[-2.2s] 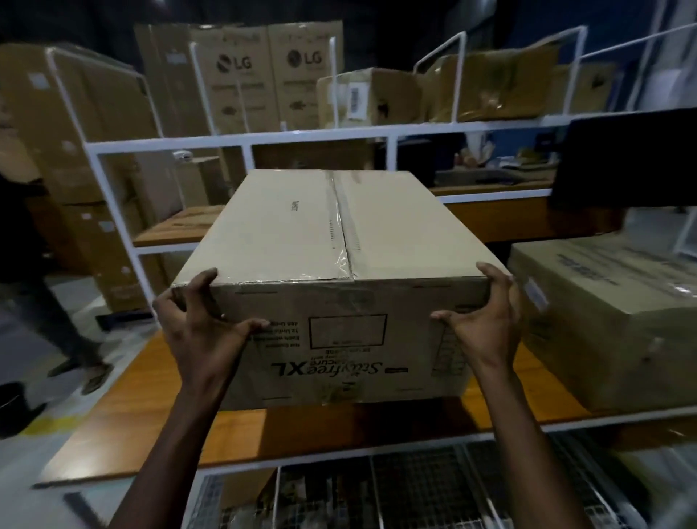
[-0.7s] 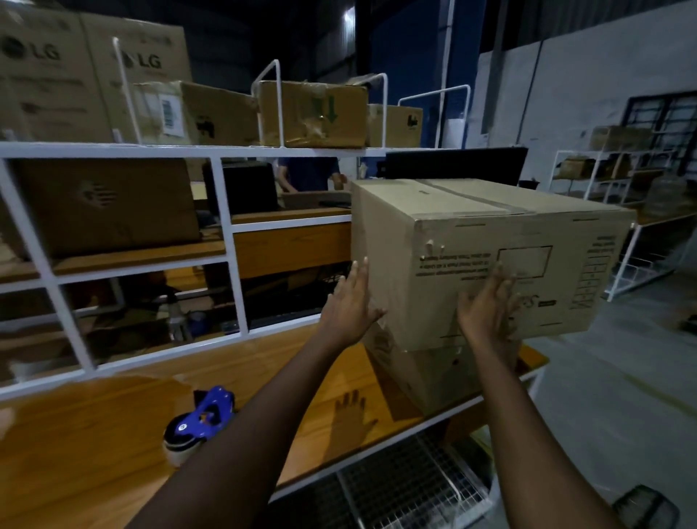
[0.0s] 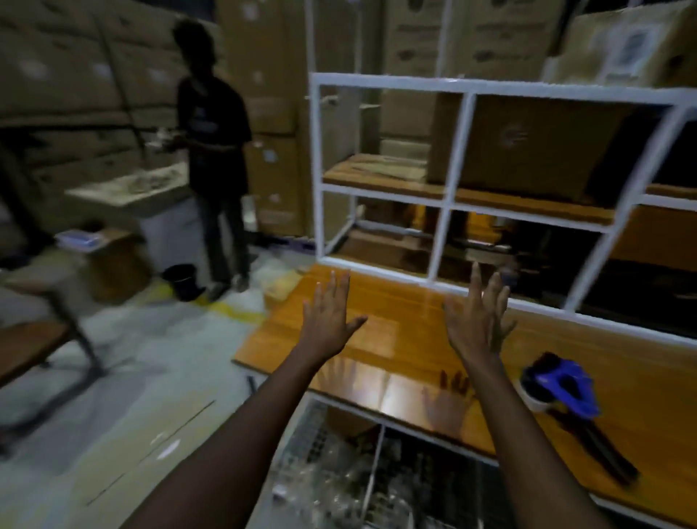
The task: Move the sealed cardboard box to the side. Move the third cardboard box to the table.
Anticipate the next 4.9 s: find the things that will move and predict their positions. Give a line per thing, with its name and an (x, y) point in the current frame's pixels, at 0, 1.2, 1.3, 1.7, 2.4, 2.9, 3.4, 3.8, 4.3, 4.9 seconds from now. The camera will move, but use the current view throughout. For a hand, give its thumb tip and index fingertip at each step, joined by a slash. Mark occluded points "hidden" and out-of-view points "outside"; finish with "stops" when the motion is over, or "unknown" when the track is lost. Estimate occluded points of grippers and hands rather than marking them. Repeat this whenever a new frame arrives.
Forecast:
Happilo cardboard box: (147, 458) (147, 458) (147, 458) (151, 456) (110, 424) (49, 331) (201, 299) (331, 311) (359, 312) (354, 308)
blue tape gun: (566, 395) (566, 395) (566, 395) (566, 395) (566, 395) (566, 395) (566, 395) (566, 395) (566, 395) (538, 381)
left hand: (369, 314)/(344, 269) (99, 471)/(76, 462) (106, 478)/(81, 467) (119, 496)/(92, 487) (66, 457)/(38, 461) outside (118, 285)/(88, 270) (278, 264)/(263, 251) (405, 282)/(394, 263) (459, 280)/(439, 261)
right hand: (445, 300)/(476, 270) (159, 414)/(164, 399) (163, 417)/(167, 402) (180, 430)/(187, 412) (150, 386)/(148, 378) (118, 285)/(121, 277) (261, 247)/(267, 242) (398, 268)/(400, 264) (435, 281)/(444, 271) (558, 351)/(565, 348)

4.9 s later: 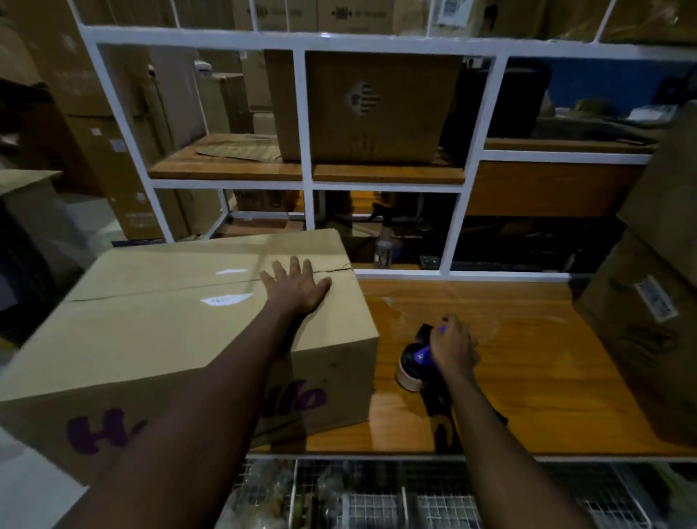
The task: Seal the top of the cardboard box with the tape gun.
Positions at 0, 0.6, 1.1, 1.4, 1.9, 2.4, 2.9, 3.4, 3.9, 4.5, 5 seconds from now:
Happilo cardboard box: (196, 349) (231, 347) (226, 347) (214, 349) (242, 345) (286, 336) (373, 333) (379, 338) stops
blue tape gun: (427, 362) (449, 364) (440, 319) (399, 223) (169, 206) (154, 213) (255, 214) (283, 214) (282, 210) (274, 217) (283, 229)
left hand: (328, 279)/(306, 259) (347, 272)/(332, 257) (343, 276)/(333, 259) (281, 278)/(275, 261) (126, 285)/(119, 271) (150, 280)/(138, 266) (247, 269)/(236, 260) (221, 252)/(237, 262) (245, 235)/(253, 253) (230, 252)/(238, 251) (198, 262)/(202, 272)
right hand: (438, 330)/(444, 323) (454, 404)/(474, 391) (442, 351)/(448, 358) (402, 260)/(413, 266) (219, 253)/(219, 263) (187, 260)/(197, 271) (280, 261)/(285, 264) (304, 259)/(308, 261) (303, 255)/(307, 257) (302, 260)/(303, 258) (326, 263)/(324, 261)

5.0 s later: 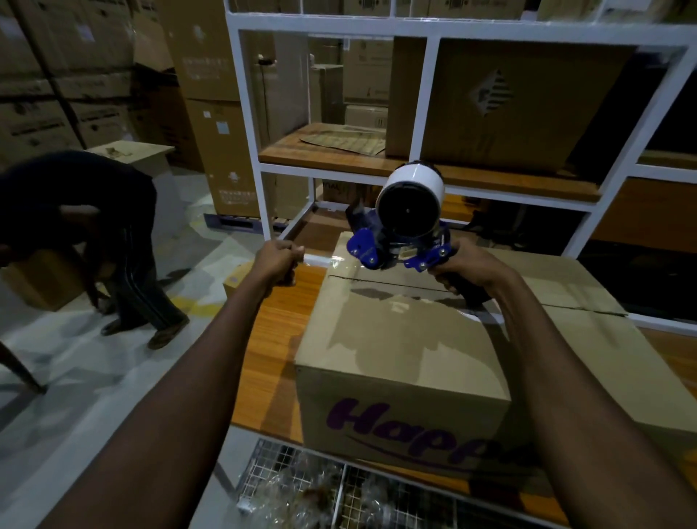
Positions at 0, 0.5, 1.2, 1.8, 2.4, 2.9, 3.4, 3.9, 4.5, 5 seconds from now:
Happilo cardboard box: (474, 365) (474, 365) (474, 365) (469, 364) (454, 361) (445, 363) (459, 361) (447, 359) (339, 328) (339, 333)
blue tape gun: (406, 229) (391, 234) (387, 253) (390, 255) (469, 266) (494, 268) (585, 281) (589, 286) (455, 281) (475, 287)
left hand: (301, 249)/(303, 259) (303, 265)/(301, 280) (315, 299)/(314, 296) (335, 294)/(335, 268) (331, 296)/(347, 269) (427, 299)/(419, 272) (432, 297)/(422, 271) (456, 315)/(419, 268) (358, 286)/(363, 258) (360, 288)/(360, 261)
right hand: (433, 271)/(431, 268) (426, 272)/(423, 266) (422, 280)/(420, 277) (424, 280)/(432, 276) (503, 292)/(508, 279) (536, 296)/(537, 286) (613, 312)/(631, 309) (612, 327)/(634, 324) (478, 330)/(485, 333) (509, 332)/(507, 326)

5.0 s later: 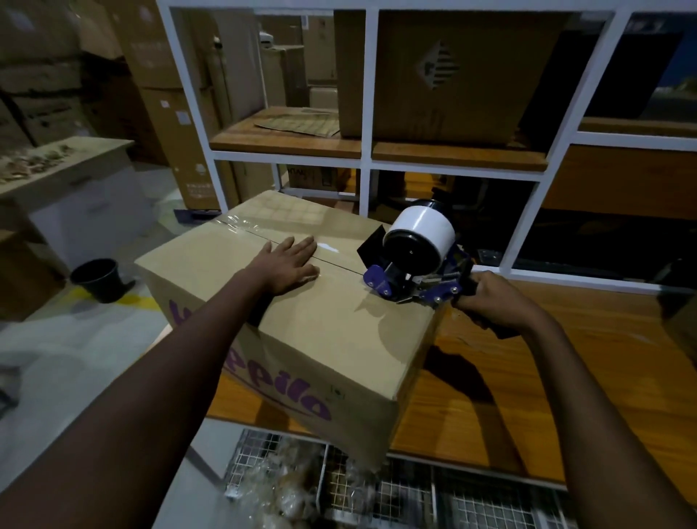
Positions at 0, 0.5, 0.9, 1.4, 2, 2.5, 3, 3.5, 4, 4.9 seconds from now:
Happilo cardboard box: (300, 316) (323, 312) (342, 318) (346, 317) (332, 310) (326, 311) (327, 310) (317, 311) (304, 312) (409, 319)
blue tape gun: (420, 260) (480, 309) (485, 313) (488, 343) (455, 332) (452, 331) (459, 339) (510, 257) (379, 192) (426, 239)
left hand: (313, 270)/(314, 243) (338, 260)/(313, 243) (379, 268)/(350, 250) (377, 269)/(350, 250) (378, 268)/(351, 252) (379, 269)/(352, 252) (378, 269)/(352, 252) (378, 266)/(352, 248) (272, 237)/(258, 225) (301, 273)/(297, 268)
right hand: (453, 301)/(451, 295) (492, 365)/(491, 354) (482, 368)/(476, 347) (493, 381)/(503, 386) (485, 364)/(484, 356) (490, 361)/(491, 359) (484, 360)/(494, 362) (502, 302)/(503, 310) (367, 245)/(369, 248) (412, 292)/(419, 302)

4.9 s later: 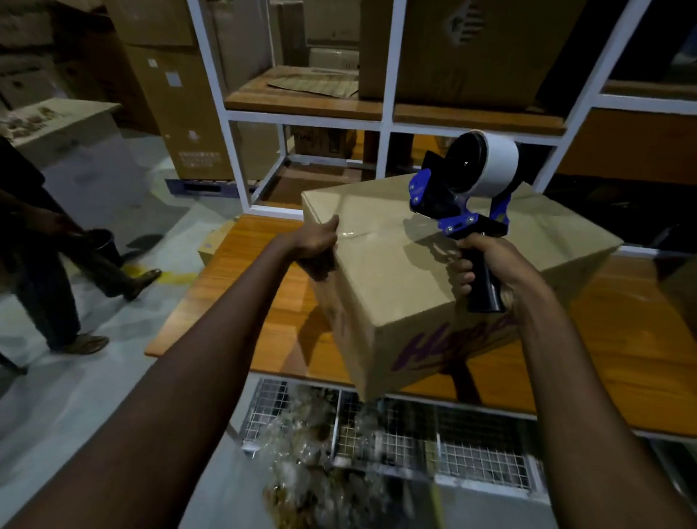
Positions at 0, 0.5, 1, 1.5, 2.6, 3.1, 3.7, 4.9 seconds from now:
Happilo cardboard box: (436, 278) (497, 318) (508, 317) (504, 315) (504, 315) (504, 315) (504, 315) (511, 322)
blue tape gun: (470, 194) (630, 270) outside (626, 276) (529, 239) (488, 240) (475, 263) (554, 298)
left hand: (337, 232)/(329, 229) (485, 346)/(456, 282) (503, 307)/(509, 328) (491, 243)/(515, 292) (385, 235)/(377, 247) (370, 262)/(364, 274) (383, 298)/(374, 320) (407, 298)/(398, 259)
right hand: (454, 246)/(462, 255) (608, 327)/(614, 342) outside/(670, 391) (592, 349)/(585, 361) (540, 323)/(561, 320) (519, 312)/(535, 311) (517, 329)/(532, 333) (614, 379)/(649, 387)

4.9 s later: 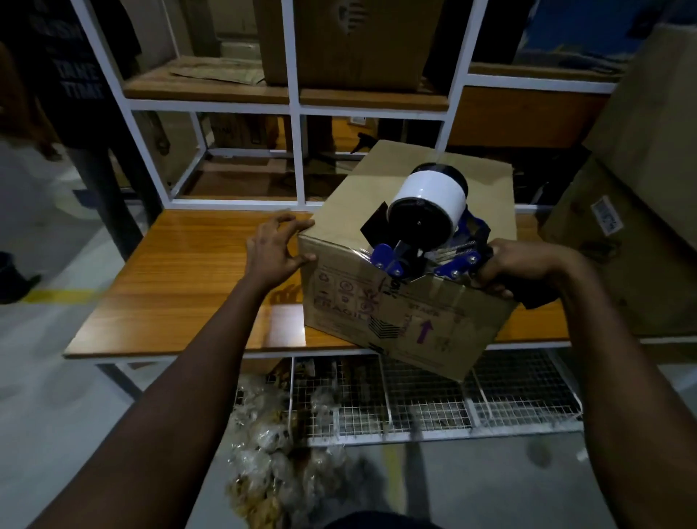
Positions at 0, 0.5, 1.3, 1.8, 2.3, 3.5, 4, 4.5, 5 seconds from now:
Happilo cardboard box: (408, 262) (424, 264) (432, 261) (446, 266) (449, 259) (441, 256) (418, 263) (404, 260) (398, 255)
blue tape gun: (427, 229) (474, 244) (567, 273) (564, 295) (556, 312) (559, 339) (529, 184) (401, 145) (398, 151)
left hand: (318, 252)/(309, 221) (333, 271)/(332, 230) (374, 283)/(377, 249) (432, 308)/(440, 264) (414, 294)/(427, 259) (415, 292)/(425, 260) (406, 288)/(397, 244) (254, 229)/(272, 223) (320, 245)/(293, 231)
right hand: (475, 284)/(492, 282) (525, 302)/(529, 298) (608, 343)/(624, 337) (585, 360)/(596, 354) (577, 372)/(570, 351) (556, 396)/(570, 396) (512, 250)/(521, 252) (405, 205)/(411, 201) (401, 205)/(407, 204)

